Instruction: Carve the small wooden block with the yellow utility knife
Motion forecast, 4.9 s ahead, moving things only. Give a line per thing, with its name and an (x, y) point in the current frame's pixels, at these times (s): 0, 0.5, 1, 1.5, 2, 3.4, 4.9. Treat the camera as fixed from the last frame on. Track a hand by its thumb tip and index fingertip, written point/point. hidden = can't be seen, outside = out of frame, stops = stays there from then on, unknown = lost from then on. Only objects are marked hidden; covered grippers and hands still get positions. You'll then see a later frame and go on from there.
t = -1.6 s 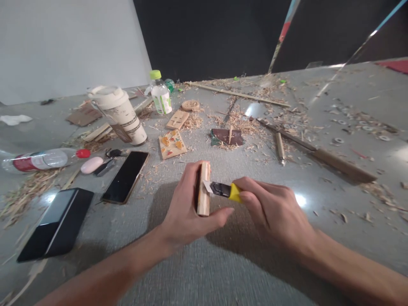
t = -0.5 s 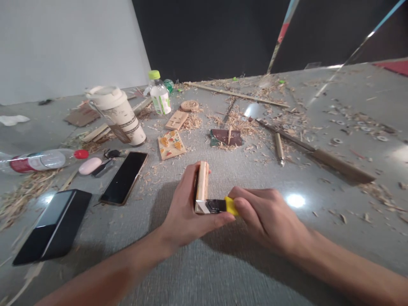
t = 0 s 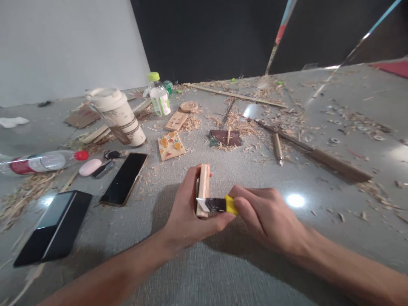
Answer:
small wooden block with floral pattern: (203, 190) (203, 194) (201, 186) (200, 187) (196, 185) stops
yellow utility knife: (226, 205) (227, 200) (228, 192) (221, 196) (219, 197) (224, 187) (224, 189)
left hand: (234, 211)/(212, 182) (232, 208)/(214, 180) (220, 202)/(210, 162) (227, 202)/(213, 167) (226, 199)/(213, 166) (213, 188)/(211, 168) (217, 187)/(213, 170)
right hand: (232, 197)/(243, 216) (236, 193)/(245, 212) (233, 188)/(242, 205) (227, 205)/(230, 212) (225, 211)/(222, 208) (230, 193)/(226, 196) (230, 192)/(230, 200)

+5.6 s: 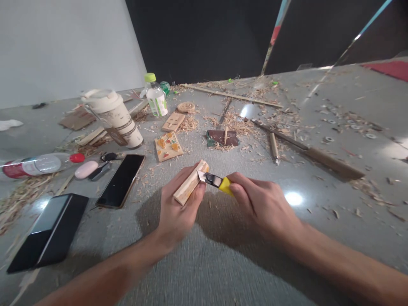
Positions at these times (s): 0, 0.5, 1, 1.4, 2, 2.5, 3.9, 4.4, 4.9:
small wooden block with floral pattern: (191, 183) (192, 183) (200, 186) (203, 187) (193, 180) (200, 183) (195, 183) (197, 181) (207, 194)
yellow utility knife: (222, 183) (232, 166) (220, 199) (223, 198) (240, 157) (219, 197) (246, 153) (218, 202) (247, 151)
left hand: (205, 182)/(209, 170) (203, 184)/(208, 168) (209, 191)/(216, 169) (210, 194)/(218, 170) (202, 186)/(207, 168) (207, 189)/(214, 170) (206, 185)/(210, 169) (206, 186)/(211, 167) (211, 197)/(221, 175)
right hand: (227, 186)/(230, 195) (239, 162)/(243, 180) (227, 194)/(226, 206) (229, 193)/(233, 205) (249, 151)/(254, 172) (224, 192)/(234, 205) (236, 161)/(255, 168) (228, 206)/(227, 208) (243, 158)/(254, 164)

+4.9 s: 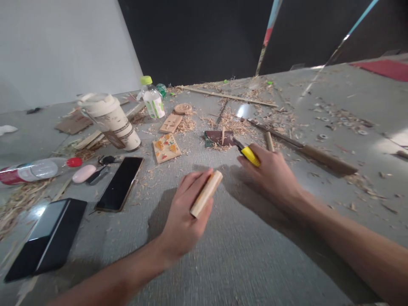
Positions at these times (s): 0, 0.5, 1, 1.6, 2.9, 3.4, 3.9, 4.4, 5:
small wooden block with floral pattern: (206, 194) (201, 184) (202, 182) (204, 182) (202, 185) (202, 181) (200, 178) (199, 181) (196, 180)
yellow utility knife: (244, 150) (222, 201) (229, 178) (230, 186) (232, 167) (223, 197) (224, 176) (226, 178) (220, 196)
left hand: (210, 197)/(219, 174) (211, 193)/(211, 169) (204, 191)/(210, 164) (204, 197)/(209, 166) (203, 198)/(210, 170) (204, 195)/(209, 167) (200, 196)/(205, 168) (199, 195)/(203, 165) (212, 196)/(199, 164)
right hand: (240, 157)/(252, 163) (227, 196)/(237, 209) (236, 170)/(247, 186) (234, 177)/(245, 192) (237, 157)/(248, 178) (226, 187)/(239, 203) (232, 160)/(242, 176) (228, 169)/(243, 187) (222, 187)/(235, 201)

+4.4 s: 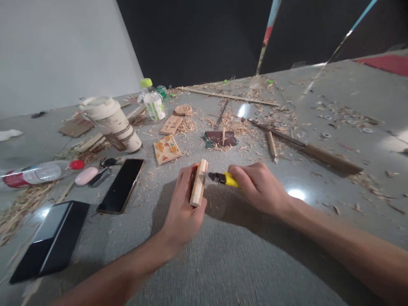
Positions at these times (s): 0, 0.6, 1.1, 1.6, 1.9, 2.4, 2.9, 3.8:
small wooden block with floral pattern: (199, 183) (196, 181) (195, 181) (199, 183) (199, 183) (196, 181) (205, 190) (209, 197)
yellow utility knife: (226, 179) (220, 198) (218, 196) (217, 201) (216, 197) (213, 193) (223, 170) (236, 157)
left hand: (200, 197)/(203, 167) (213, 198)/(198, 166) (212, 194)/(201, 165) (227, 207)/(214, 175) (223, 205)/(225, 193) (216, 205)/(224, 194) (219, 210)/(218, 192) (227, 226)/(221, 191)
right hand: (227, 171)/(243, 188) (222, 189)/(235, 203) (213, 211)/(228, 202) (219, 216)/(226, 207) (215, 211)/(226, 201) (211, 208)/(222, 197) (221, 176)/(232, 179) (234, 159)/(249, 169)

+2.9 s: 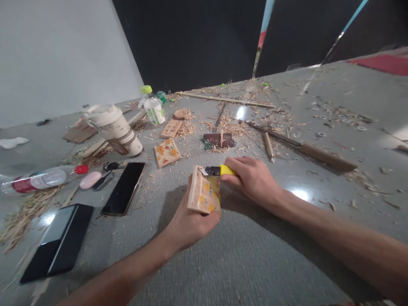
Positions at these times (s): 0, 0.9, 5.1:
small wooden block with floral pattern: (205, 190) (208, 197) (204, 199)
yellow utility knife: (221, 171) (233, 158) (225, 174)
left hand: (218, 209)/(217, 192) (226, 224)/(220, 191) (218, 230)/(220, 195)
right hand: (219, 177)/(230, 180) (231, 160)/(246, 169) (227, 170)/(244, 178)

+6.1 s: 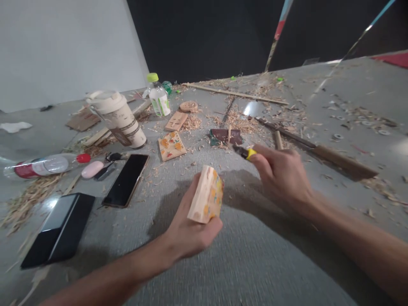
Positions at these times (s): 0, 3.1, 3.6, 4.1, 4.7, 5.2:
small wooden block with floral pattern: (206, 196) hidden (205, 188) (198, 198) (199, 179) (204, 183)
yellow utility knife: (248, 154) (235, 176) (242, 162) (244, 162) (241, 164) (235, 175)
right hand: (247, 153)/(265, 169) (240, 171)/(255, 179) (242, 162)/(261, 176) (242, 164)/(261, 178) (240, 165)/(258, 179) (233, 177)/(252, 186)

